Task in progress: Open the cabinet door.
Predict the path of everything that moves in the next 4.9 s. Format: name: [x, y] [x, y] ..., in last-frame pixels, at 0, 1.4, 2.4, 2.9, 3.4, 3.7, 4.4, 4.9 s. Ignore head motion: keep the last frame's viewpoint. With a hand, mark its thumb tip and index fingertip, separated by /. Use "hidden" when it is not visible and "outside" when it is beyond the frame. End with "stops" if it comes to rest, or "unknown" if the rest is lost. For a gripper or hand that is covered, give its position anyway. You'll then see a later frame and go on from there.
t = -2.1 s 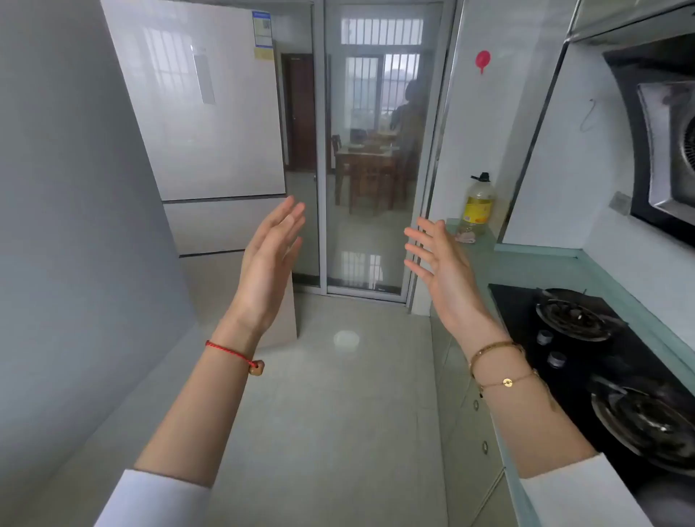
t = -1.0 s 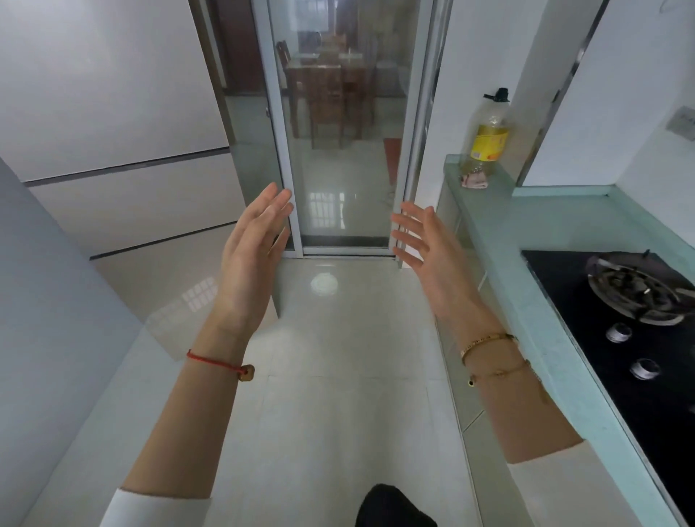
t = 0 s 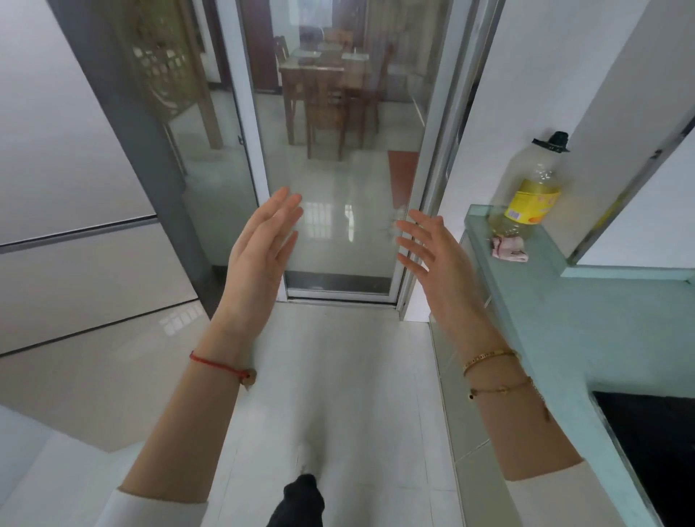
pale green cabinet door with silver frame: hidden [454, 290] [454, 290] [454, 290] [451, 297] [438, 299] [415, 278] [415, 269]
left hand: [286, 212]/[291, 187] [459, 118]/[472, 115] [455, 221]/[466, 225] [477, 284]/[487, 281] [470, 286]/[483, 278] [443, 281]/[458, 273] [389, 260]/[390, 252] [382, 242]/[383, 231]
right hand: [434, 219]/[409, 212] [514, 152]/[510, 153] [477, 246]/[480, 247] [478, 302]/[483, 298] [474, 295]/[483, 293] [453, 281]/[456, 273] [392, 245]/[394, 237] [386, 226]/[389, 217]

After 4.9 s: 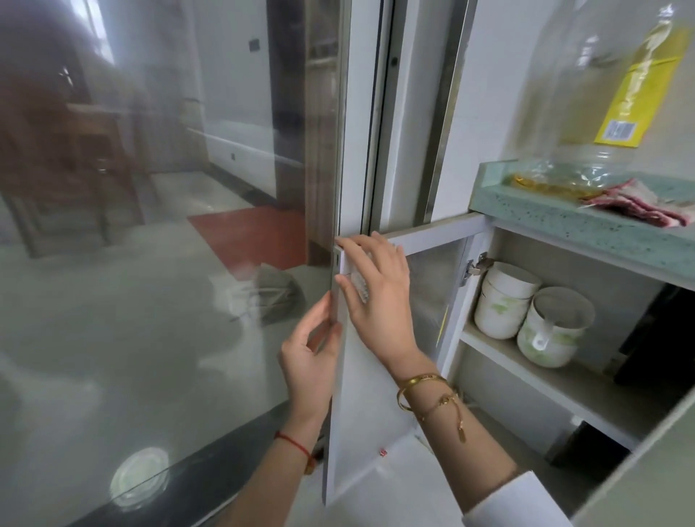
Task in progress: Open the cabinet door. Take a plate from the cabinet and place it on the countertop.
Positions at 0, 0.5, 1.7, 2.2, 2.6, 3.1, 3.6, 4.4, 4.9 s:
pale green cabinet door with silver frame: [393, 353] [297, 392] stops
pale green cabinet door with silver frame: [657, 487] [657, 487] outside outside outside outside outside stops
blue and white floral plate: hidden hidden hidden outside outside outside outside outside [663, 526]
left hand: [341, 325]/[330, 292] [359, 324]/[353, 305] outside outside unknown
right hand: [342, 271]/[340, 239] [407, 283]/[419, 245] outside outside unknown

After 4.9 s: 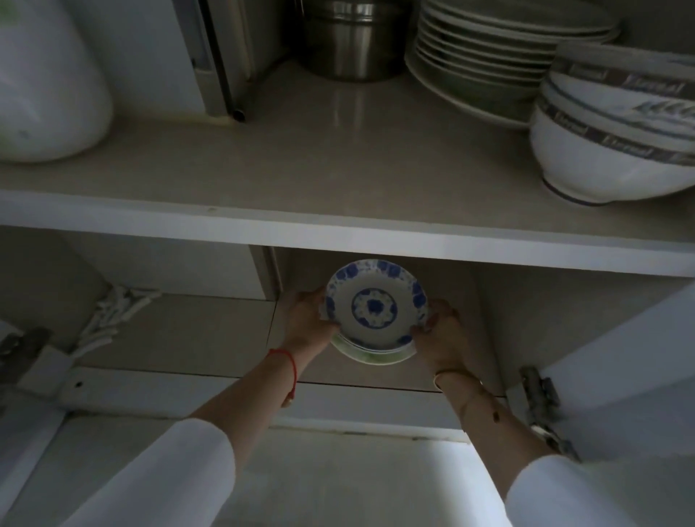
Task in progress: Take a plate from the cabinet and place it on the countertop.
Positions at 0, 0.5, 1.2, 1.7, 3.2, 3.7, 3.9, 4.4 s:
blue and white floral plate: [375, 305] [380, 333] hidden hidden hidden hidden hidden hidden
left hand: [347, 327]/[346, 298] [334, 344]/[343, 318] outside/[219, 422] unknown
right hand: [416, 332]/[422, 313] [421, 349]/[437, 324] outside/[673, 518] unknown

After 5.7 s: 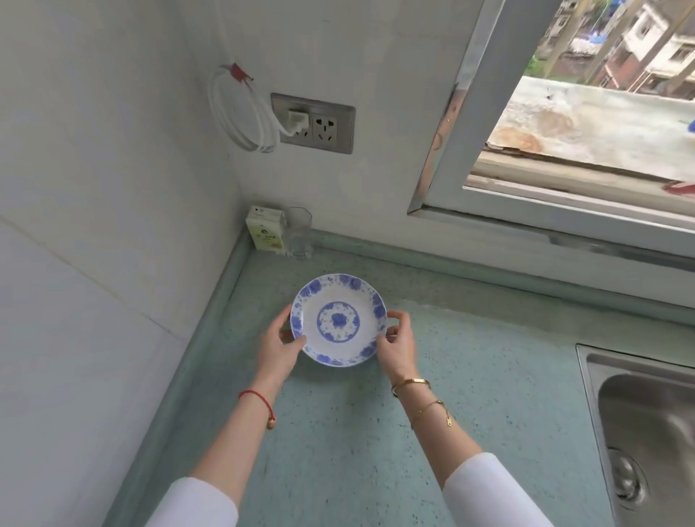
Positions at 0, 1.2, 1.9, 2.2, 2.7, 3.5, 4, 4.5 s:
blue and white floral plate: [338, 321] [435, 522] hidden hidden hidden hidden hidden hidden
left hand: [305, 340]/[294, 307] outside unknown
right hand: [380, 334]/[383, 316] outside unknown

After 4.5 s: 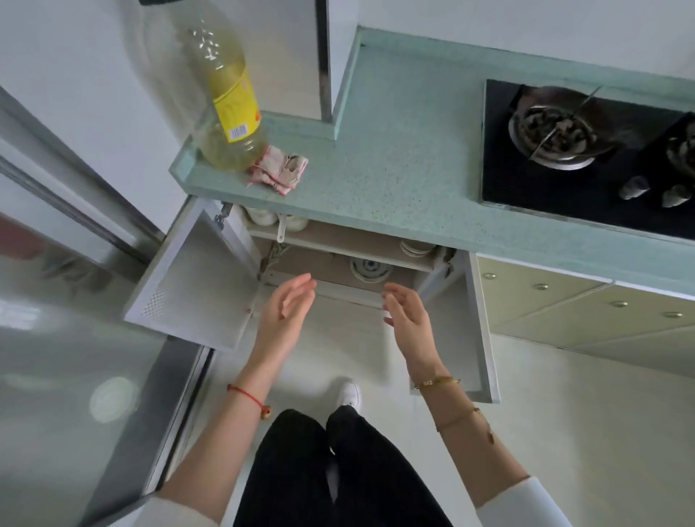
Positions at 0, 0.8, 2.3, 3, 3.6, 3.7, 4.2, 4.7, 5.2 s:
blue and white floral plate: [370, 267] [370, 267] [349, 277] [324, 275] [407, 217] [451, 224] outside outside outside
left hand: [314, 291]/[315, 276] [344, 272]/[345, 269] [334, 279]/[333, 271] [301, 287]/[296, 269] [355, 224]/[361, 188] [396, 224]/[406, 186] outside outside outside
right hand: [389, 297]/[385, 288] [380, 285]/[380, 283] [364, 285]/[367, 277] [352, 289]/[354, 272] [450, 255]/[465, 228] [493, 269]/[515, 246] outside outside outside

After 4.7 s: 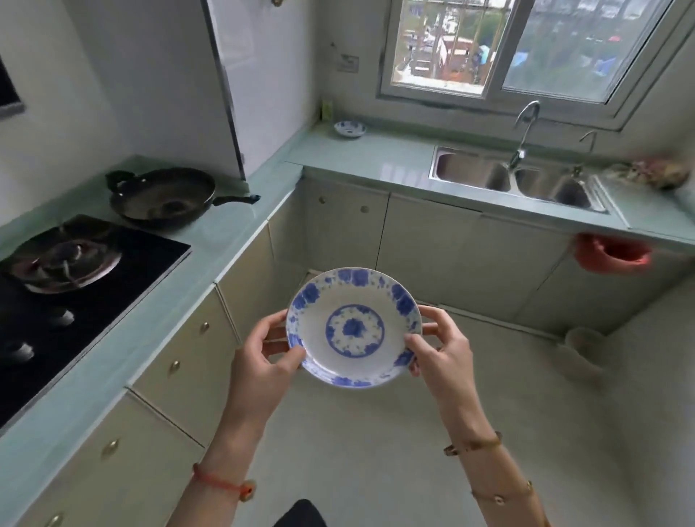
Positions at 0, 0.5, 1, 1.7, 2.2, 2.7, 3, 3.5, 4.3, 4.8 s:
blue and white floral plate: [354, 328] [381, 192] [398, 145] [398, 119] [396, 127] [396, 136] [397, 131] [397, 131] hidden hidden
left hand: [301, 354]/[297, 316] [350, 204]/[351, 186] [372, 154]/[376, 139] [382, 123]/[379, 118] [383, 130]/[381, 126] [384, 136]/[381, 134] [384, 127]/[376, 128] [370, 92]/[367, 88] [382, 117]/[363, 120] [505, 265]/[495, 275]
right hand: [409, 339]/[407, 313] [415, 209]/[415, 192] [420, 154]/[422, 144] [412, 127]/[414, 126] [407, 134]/[410, 132] [408, 143]/[412, 142] [410, 134]/[416, 137] [395, 90]/[392, 90] [371, 114]/[364, 114] [421, 225]/[415, 233]

